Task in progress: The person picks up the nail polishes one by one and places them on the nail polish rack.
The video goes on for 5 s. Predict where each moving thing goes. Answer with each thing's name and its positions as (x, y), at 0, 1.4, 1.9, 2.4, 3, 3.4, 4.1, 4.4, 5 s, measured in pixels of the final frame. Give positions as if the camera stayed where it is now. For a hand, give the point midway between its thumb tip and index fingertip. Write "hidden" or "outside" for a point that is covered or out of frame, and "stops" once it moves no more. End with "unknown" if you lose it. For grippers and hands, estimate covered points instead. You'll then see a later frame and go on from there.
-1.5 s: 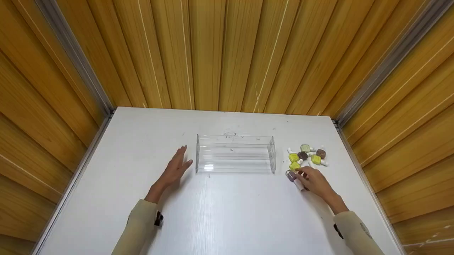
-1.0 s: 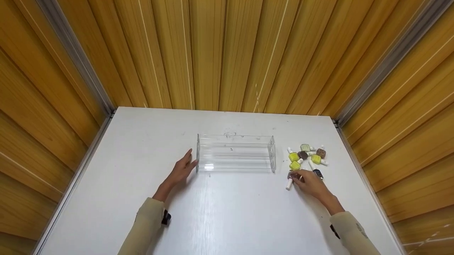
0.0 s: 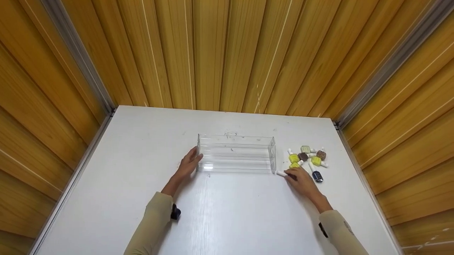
small mauve nail polish bottle: (287, 176) (288, 165) (273, 147) (255, 138) (233, 135) (222, 136) (213, 139) stops
right hand: (289, 177) (293, 162) (278, 146) (258, 136) (237, 132) (227, 133) (217, 137) (216, 137) (266, 129)

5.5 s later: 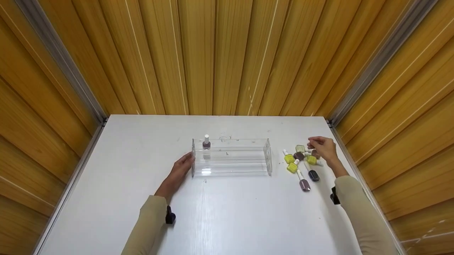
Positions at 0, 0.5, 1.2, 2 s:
navy nail polish bottle: (312, 174) (312, 174) (311, 176) (302, 158)
right hand: (313, 142) (317, 167) (314, 168) (307, 151)

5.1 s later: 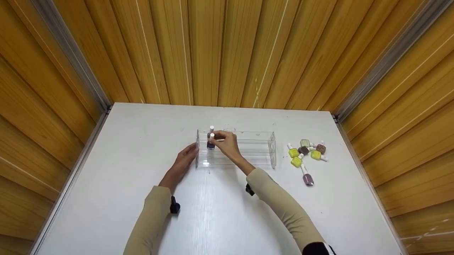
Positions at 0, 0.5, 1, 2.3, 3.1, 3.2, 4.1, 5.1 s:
tall mauve nail polish bottle: (307, 178) (307, 178) (307, 178) (307, 178) (310, 176) (311, 175) (302, 161) (272, 150)
right hand: (213, 139) (212, 144) (225, 143) (313, 167) (311, 169) (312, 167) (308, 156) (276, 146)

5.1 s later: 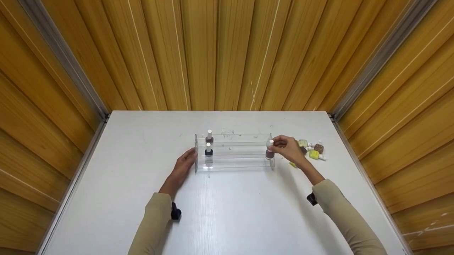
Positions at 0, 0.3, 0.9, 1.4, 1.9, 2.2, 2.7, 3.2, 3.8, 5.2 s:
tall mauve nail polish bottle: (270, 151) (263, 147) (240, 147) (229, 150) (216, 158) (210, 162) stops
right hand: (274, 147) (267, 143) (243, 143) (232, 146) (220, 155) (214, 160) (210, 163) (211, 162) (261, 140) (304, 158)

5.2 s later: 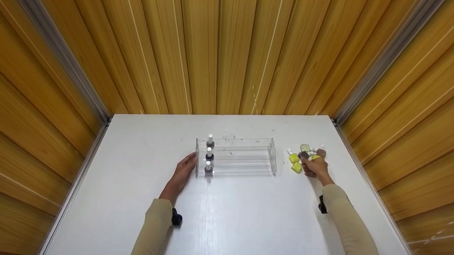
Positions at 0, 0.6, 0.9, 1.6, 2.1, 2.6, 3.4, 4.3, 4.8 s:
yellow nail polish bottle: (297, 167) (299, 169) (302, 168) (306, 164) (297, 152) (278, 146) (259, 141) (242, 142) (239, 144)
right hand: (306, 163) (306, 164) (309, 163) (314, 157) (304, 144) (284, 137) (265, 134) (247, 136) (244, 139)

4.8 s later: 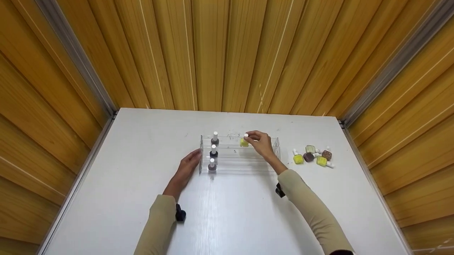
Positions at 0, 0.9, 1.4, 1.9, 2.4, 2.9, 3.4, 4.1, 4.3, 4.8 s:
yellow nail polish bottle: (299, 159) (299, 159) (299, 159) (297, 164) (297, 164) (297, 163) (296, 159) (289, 148) (285, 146) (268, 148)
right hand: (249, 138) (297, 139) (304, 153) (303, 159) (301, 160) (304, 157) (305, 154) (297, 142) (292, 141) (275, 143)

